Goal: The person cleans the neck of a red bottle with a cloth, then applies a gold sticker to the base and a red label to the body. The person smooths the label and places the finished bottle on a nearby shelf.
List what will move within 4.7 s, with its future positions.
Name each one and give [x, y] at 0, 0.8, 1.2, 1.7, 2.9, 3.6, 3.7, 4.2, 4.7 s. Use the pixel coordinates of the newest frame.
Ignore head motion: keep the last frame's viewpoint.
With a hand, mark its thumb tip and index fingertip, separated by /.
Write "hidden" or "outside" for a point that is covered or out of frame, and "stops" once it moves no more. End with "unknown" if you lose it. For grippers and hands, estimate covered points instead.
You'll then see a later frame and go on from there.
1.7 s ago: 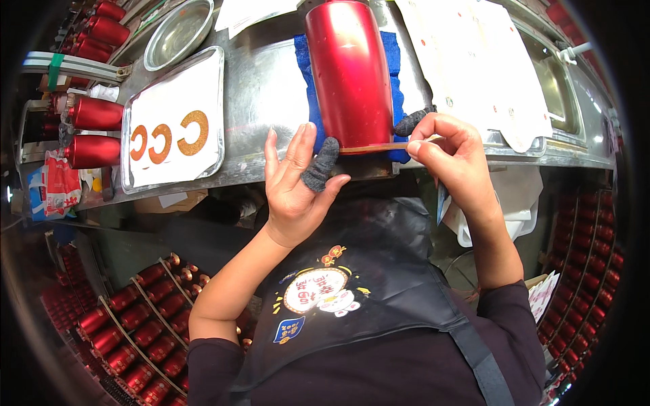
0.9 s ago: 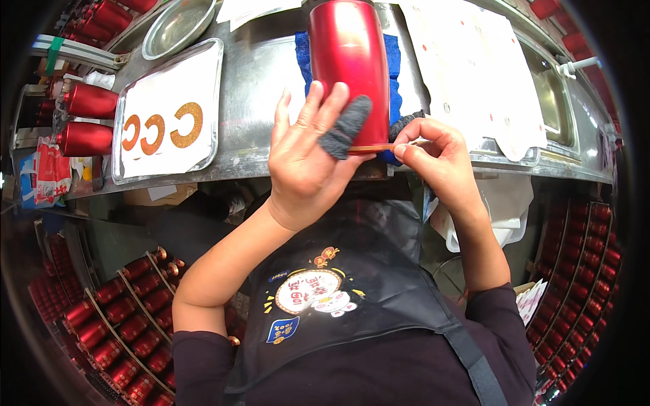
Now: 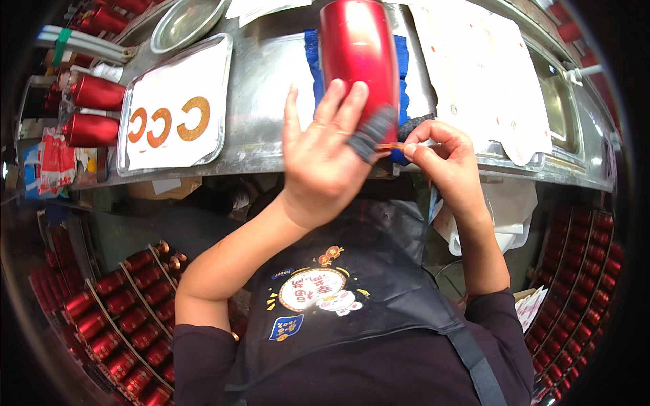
thin gold strip sticker: [389, 146] [378, 146] [376, 147] [376, 149] [373, 149] [364, 147] [361, 149] [377, 146] [364, 149]
blue scraper card: [436, 203] [438, 204] [430, 204] [441, 214] [432, 207] [422, 202] [421, 202] [380, 206] [390, 212]
left hand: [371, 155]/[379, 121] [350, 169]/[353, 143] [370, 154]/[361, 103] [340, 175]/[331, 148] [343, 177]/[334, 145] [361, 158]/[346, 107] [353, 163]/[335, 117] [340, 173]/[339, 148] [358, 149]/[350, 104]
right hand: [407, 146]/[409, 150] [412, 142]/[417, 148] [403, 148]/[406, 151] [414, 154]/[419, 159] [406, 147]/[409, 153] [397, 145]/[400, 150] [399, 146]/[402, 151] [361, 141]/[397, 126] [387, 147]/[392, 127]

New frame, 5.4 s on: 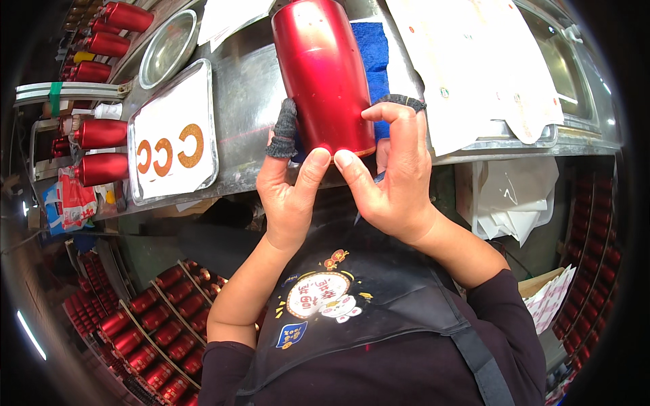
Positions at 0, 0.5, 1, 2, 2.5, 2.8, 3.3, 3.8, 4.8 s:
red bottle: [324, 77] [325, 78] [323, 76] [320, 77] [325, 76] [325, 69] [335, 69] [325, 71] [330, 73]
thin gold strip sticker: [360, 153] [338, 156] [357, 150] [326, 154] [346, 153] [342, 154] [356, 149] [354, 151] [345, 152]
blue scraper card: [359, 216] [362, 214] [372, 205] [381, 225] [385, 233] [384, 234] [384, 235] [384, 236] hidden
left hand: [321, 154]/[300, 114] [335, 185]/[321, 160] [336, 180]/[335, 158] [331, 182]/[320, 158] [339, 148]/[321, 103] [348, 147]/[339, 111] [345, 143]/[301, 92] [365, 144]/[340, 94] [341, 146]/[294, 97]
right hand: [343, 153]/[369, 111] [350, 151]/[370, 110] [368, 144]/[369, 112] [374, 190]/[357, 178] [388, 178]/[382, 159] [386, 187]/[367, 174] [359, 181]/[333, 173] [391, 175]/[383, 163] [384, 180]/[377, 163]

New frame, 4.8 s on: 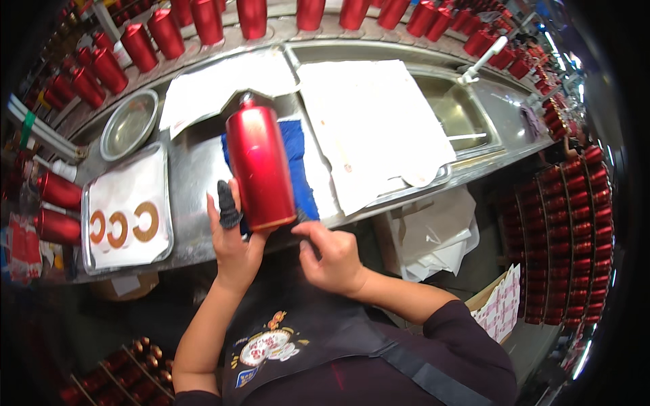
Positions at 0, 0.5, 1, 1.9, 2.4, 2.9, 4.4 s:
gold-printed label decal: [378, 86] [378, 86] [379, 87] [413, 103] [278, 60] [251, 168] [256, 172]
blue scraper card: hidden hidden [393, 122] [438, 118] [366, 108] [339, 228] hidden
left hand: [270, 222]/[234, 184] [262, 223]/[239, 182] [283, 248]/[227, 190] [290, 228]/[242, 175] [182, 124]/[225, 130] [243, 198]/[222, 190] [274, 199]/[254, 149]
right hand: [306, 243]/[298, 230] [275, 266]/[258, 258] [381, 100]/[402, 93] [422, 88]/[423, 92] [329, 36]/[309, 45] [304, 181]/[310, 186] [273, 178]/[258, 132]

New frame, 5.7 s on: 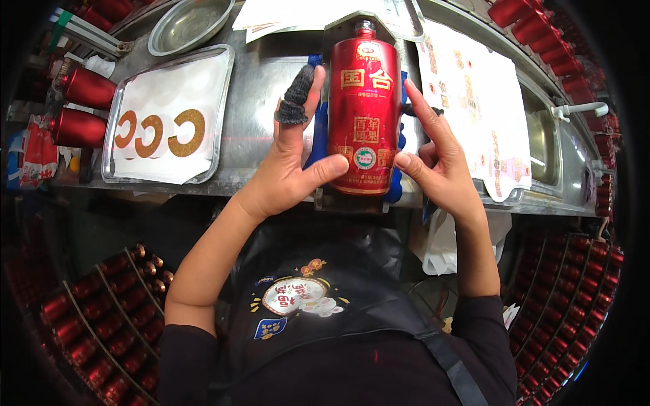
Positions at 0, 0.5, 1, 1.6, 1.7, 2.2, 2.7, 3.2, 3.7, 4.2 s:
left hand: [348, 169]/[316, 77] [342, 152]/[320, 74] [347, 165]/[324, 81] [353, 164]/[329, 79] [349, 163]/[327, 81] [361, 167]/[355, 94] [356, 164]/[343, 88] [361, 160]/[354, 83] [360, 165]/[351, 88] [352, 161]/[326, 78]
right hand: [392, 158]/[408, 89] [392, 150]/[408, 88] [411, 168]/[406, 124] [390, 200]/[394, 158] [390, 199]/[396, 156] [372, 156]/[378, 99] [376, 159]/[383, 93] [372, 140]/[377, 76] [373, 150]/[378, 82] [393, 140]/[404, 79]

